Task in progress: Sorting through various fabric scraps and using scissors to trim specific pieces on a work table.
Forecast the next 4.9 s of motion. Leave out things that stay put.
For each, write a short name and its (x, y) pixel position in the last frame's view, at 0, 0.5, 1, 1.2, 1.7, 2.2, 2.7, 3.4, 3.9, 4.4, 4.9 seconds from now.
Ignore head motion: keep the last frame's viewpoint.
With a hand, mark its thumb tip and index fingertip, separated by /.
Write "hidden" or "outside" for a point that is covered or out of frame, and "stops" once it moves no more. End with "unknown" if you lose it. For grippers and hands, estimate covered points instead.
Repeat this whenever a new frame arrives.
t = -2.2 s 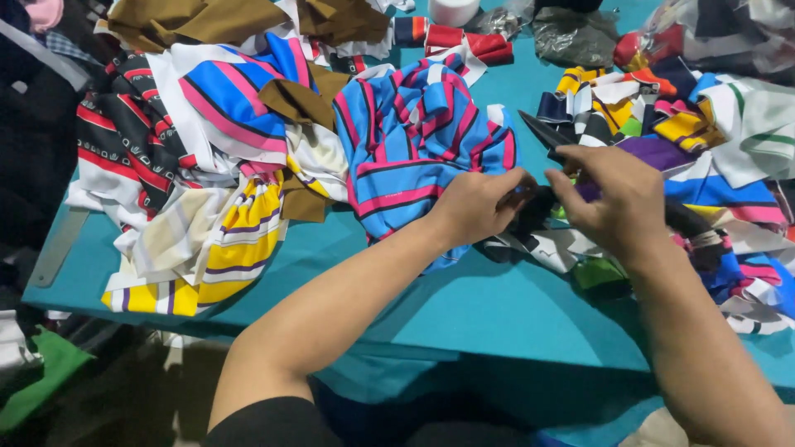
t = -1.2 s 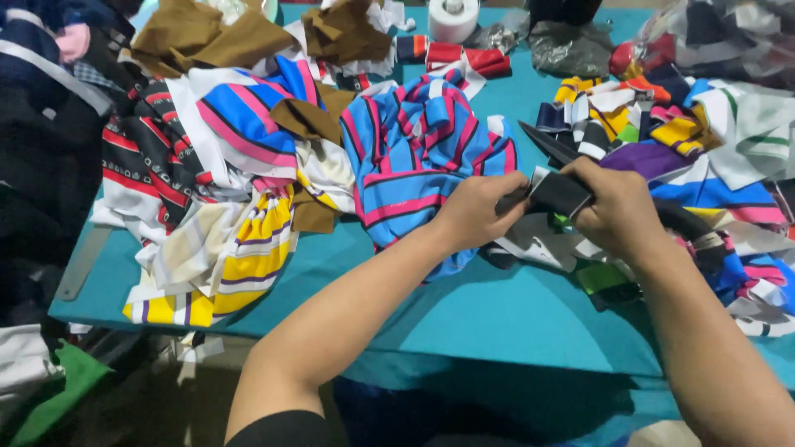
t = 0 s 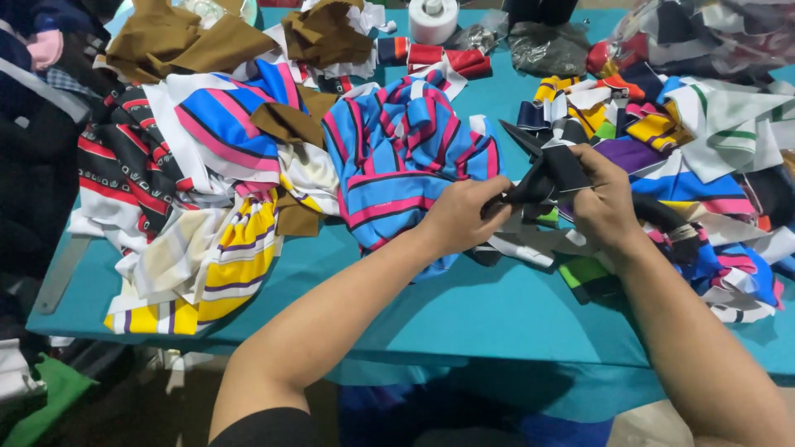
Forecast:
black fabric strip with white ends: (547, 176) (582, 159) (542, 193) (521, 200) (488, 197) (496, 183) (503, 209) (509, 210) stops
left hand: (515, 206)/(515, 195) (525, 198)/(529, 198) (495, 204)/(513, 145) (505, 197)/(511, 181) (460, 162)/(478, 154) (472, 174)/(481, 137) (487, 179)/(497, 173) (491, 180)/(499, 177) stops
right hand: (573, 166)/(554, 161) (608, 137)/(626, 131) (549, 174)/(562, 177) (510, 167)/(524, 181) (495, 204)/(499, 219) (507, 183)/(500, 184) (507, 174)/(502, 191) (513, 173)/(510, 192) (513, 177)/(511, 199) (508, 181)/(517, 208) (505, 180)/(514, 206)

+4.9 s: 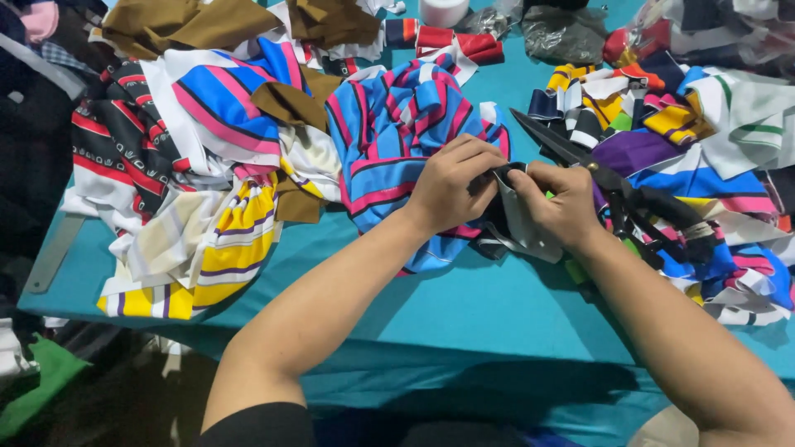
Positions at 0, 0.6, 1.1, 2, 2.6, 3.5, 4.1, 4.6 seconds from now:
black fabric strip with white ends: (513, 206) (512, 201) (505, 191) (524, 177) (509, 183) (523, 174) (532, 173) (538, 176)
left hand: (496, 170)/(501, 170) (495, 175)/(501, 173) (482, 164)/(492, 163) (499, 205)/(520, 187) (519, 191)/(513, 174) (507, 134)/(491, 148) (515, 167)/(509, 104) (524, 195)/(536, 166)
right hand: (510, 171)/(519, 199) (521, 158)/(519, 190) (495, 179)/(496, 192) (538, 147)/(541, 146) (502, 163)/(501, 133) (527, 168)/(520, 159) (543, 150)/(523, 153) (558, 144)/(539, 157)

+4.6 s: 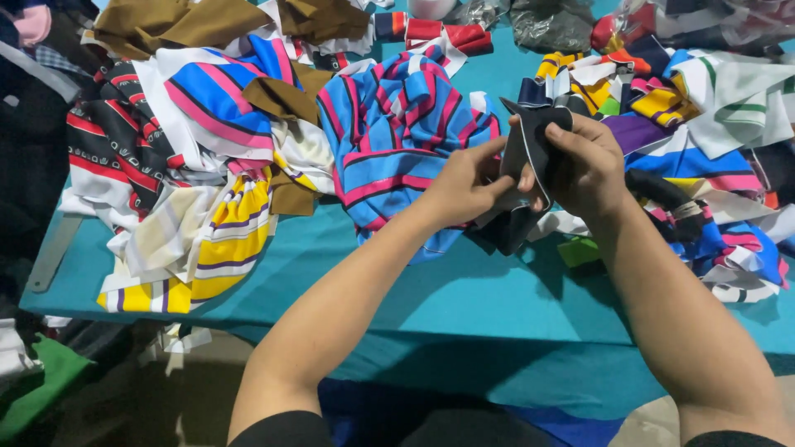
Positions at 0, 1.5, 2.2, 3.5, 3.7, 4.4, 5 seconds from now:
black fabric strip with white ends: (530, 159) (480, 167) (502, 189) (491, 169) (484, 166) (480, 170) (487, 157)
left hand: (518, 179)/(529, 149) (444, 107)/(471, 106) (473, 144)/(480, 83) (490, 155)/(493, 148) (472, 140)/(488, 136) (478, 144)/(491, 138) (489, 157)/(492, 140)
right hand: (549, 125)/(531, 139) (474, 168)/(473, 151) (491, 163)/(487, 175) (492, 167)/(495, 158) (514, 143)/(488, 143) (495, 164)/(482, 137) (475, 177)/(476, 150)

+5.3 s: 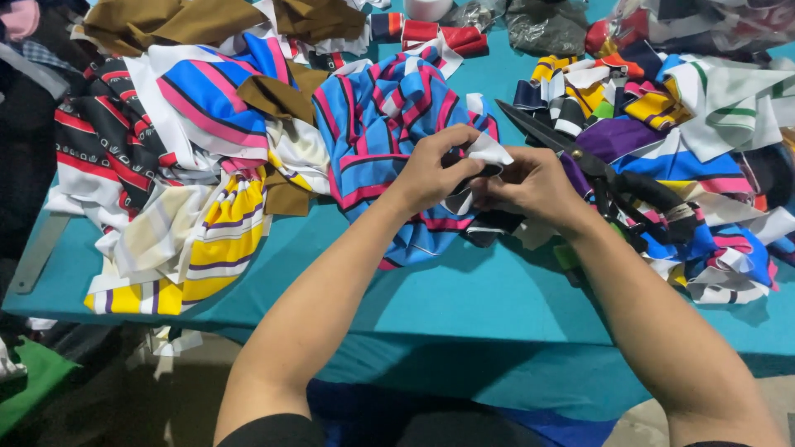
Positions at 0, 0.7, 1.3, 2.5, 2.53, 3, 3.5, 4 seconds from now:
black fabric strip with white ends: (478, 169) (474, 167) (476, 172) (487, 177) (486, 176) (482, 179) (546, 162) (486, 257)
left hand: (484, 157)/(491, 144) (480, 131)/(483, 138) (484, 142)/(488, 148) (498, 157)/(503, 154) (498, 156)/(502, 153) (498, 157)/(486, 155) (534, 203)/(527, 192) (406, 267)/(397, 270)
right hand: (471, 188)/(468, 165) (509, 135)/(504, 134) (509, 175)/(500, 168) (496, 150)/(504, 141) (497, 150)/(503, 141) (492, 163)/(490, 152) (600, 113)/(599, 118) (597, 225)/(597, 218)

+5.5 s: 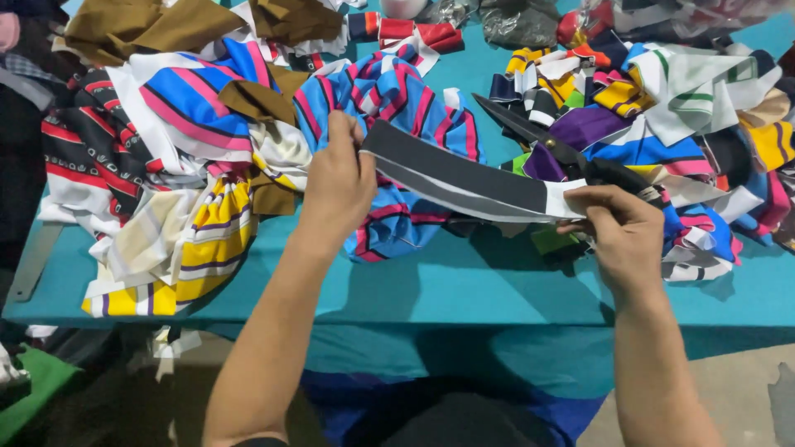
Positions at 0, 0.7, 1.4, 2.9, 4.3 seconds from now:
black fabric strip with white ends: (466, 183) (475, 174) (491, 158) (483, 154) (469, 140)
left hand: (357, 156)/(361, 146) (396, 146)/(415, 131) (398, 140)/(409, 127) (487, 131)/(490, 120) (432, 112)/(436, 115)
right hand: (588, 199)/(568, 193) (561, 173)/(576, 136) (593, 165)/(592, 168) (504, 137)/(497, 114) (472, 140)/(470, 133)

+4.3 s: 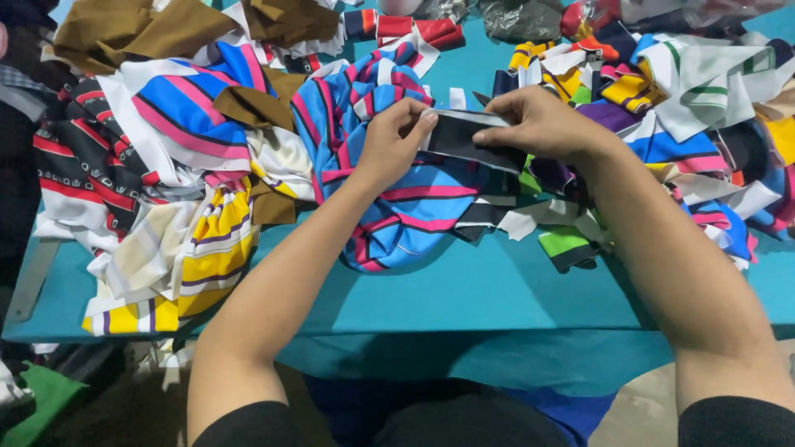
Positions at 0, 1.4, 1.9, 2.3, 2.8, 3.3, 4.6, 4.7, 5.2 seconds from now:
black fabric strip with white ends: (472, 139) (466, 158) (458, 152) (477, 162) (467, 143) (474, 156) (465, 169) (465, 169) (465, 155)
left hand: (433, 112)/(437, 114) (464, 134)/(456, 147) (465, 154)/(466, 146) (469, 162)/(480, 112) (464, 155)/(459, 137) (465, 154)/(468, 143) (450, 138)/(460, 133) (453, 147)/(462, 143) (461, 145)/(465, 153)
right hand: (475, 139)/(472, 132) (473, 139)/(475, 134) (480, 155)/(468, 109) (476, 167)/(472, 149) (467, 160)/(468, 144) (473, 147)/(471, 143) (483, 153)/(464, 154) (485, 155)/(463, 157) (470, 146)/(466, 132)

